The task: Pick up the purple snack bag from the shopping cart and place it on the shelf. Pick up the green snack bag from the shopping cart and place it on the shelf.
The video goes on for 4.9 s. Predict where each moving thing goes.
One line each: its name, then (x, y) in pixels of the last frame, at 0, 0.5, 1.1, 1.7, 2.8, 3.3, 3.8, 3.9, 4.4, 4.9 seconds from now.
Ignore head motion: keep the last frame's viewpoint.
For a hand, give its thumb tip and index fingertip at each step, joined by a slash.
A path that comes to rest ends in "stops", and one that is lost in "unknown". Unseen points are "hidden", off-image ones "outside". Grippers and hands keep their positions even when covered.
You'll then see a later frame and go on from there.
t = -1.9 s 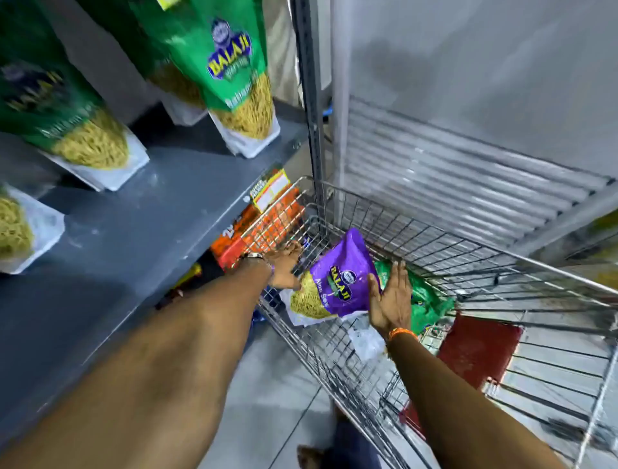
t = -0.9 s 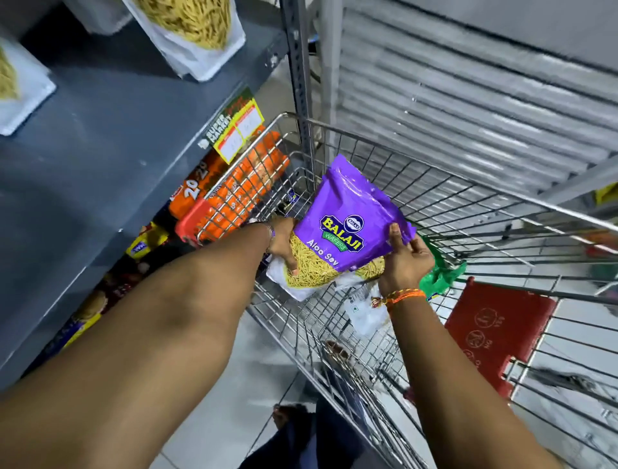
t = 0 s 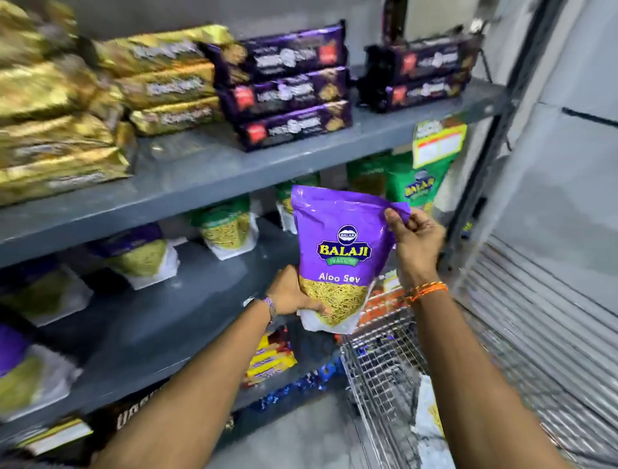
purple Balaji Aloo Sev bag: (341, 259) (173, 278) (120, 299) (122, 283) stops
green Balaji Ratlami Sev bag: hidden hidden hidden hidden (473, 405) (458, 403) (458, 357) (454, 333) (369, 224) (334, 218)
left hand: (322, 312)/(311, 282) (173, 329)/(157, 302) (129, 344)/(106, 320) (164, 325)/(136, 312) (441, 408)/(439, 374) (422, 418)/(428, 383) (401, 376)/(408, 332) (402, 370)/(405, 315) (359, 280)/(333, 249) (337, 266)/(309, 241)
right hand: (379, 213)/(382, 208) (186, 225)/(187, 221) (115, 248)/(122, 245) (227, 261)/(230, 237) (477, 425)/(472, 439) (474, 434)/(478, 432) (478, 364)/(462, 354) (478, 336)/(464, 334) (382, 205)/(384, 202) (348, 204)/(352, 200)

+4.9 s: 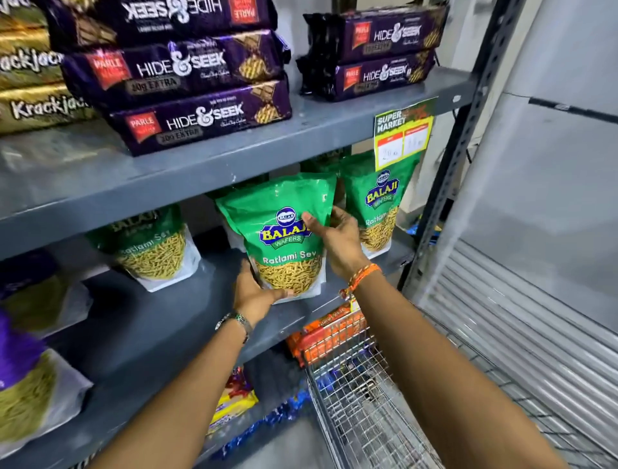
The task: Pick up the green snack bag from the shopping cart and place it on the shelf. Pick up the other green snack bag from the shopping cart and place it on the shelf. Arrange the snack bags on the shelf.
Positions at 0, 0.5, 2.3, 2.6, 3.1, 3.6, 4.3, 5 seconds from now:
green Balaji Ratlami Sev bag: outside outside (411, 369) (227, 311) (160, 302) (160, 297) (162, 295) (149, 300)
left hand: (296, 292)/(262, 262) (372, 359)/(345, 316) (357, 437)/(353, 363) (229, 389)/(214, 354) (125, 282)/(113, 267) (106, 242)/(87, 233) (187, 343)/(156, 311) (178, 349)/(149, 318)
right hand: (303, 218)/(309, 212) (476, 423)/(485, 411) (461, 321)/(443, 312) (282, 232)/(281, 245) (180, 243)/(199, 232) (183, 324)/(195, 273) (280, 286)/(306, 248) (285, 289)/(300, 253)

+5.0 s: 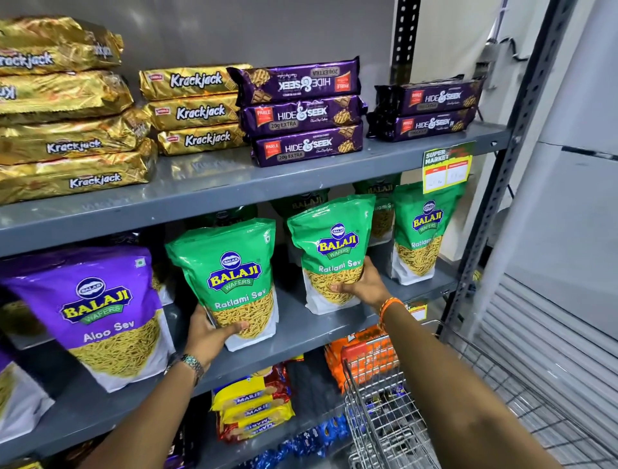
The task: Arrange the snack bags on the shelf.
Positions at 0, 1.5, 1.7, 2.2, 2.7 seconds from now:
left hand: (246, 329)/(226, 302) (136, 369)/(84, 348) (137, 376)/(99, 338) (135, 377)/(107, 344) (137, 383)/(108, 345)
right hand: (337, 293)/(351, 266) (162, 321)/(174, 290) (141, 301)/(157, 284) (143, 291)/(136, 298) (148, 294)/(137, 301)

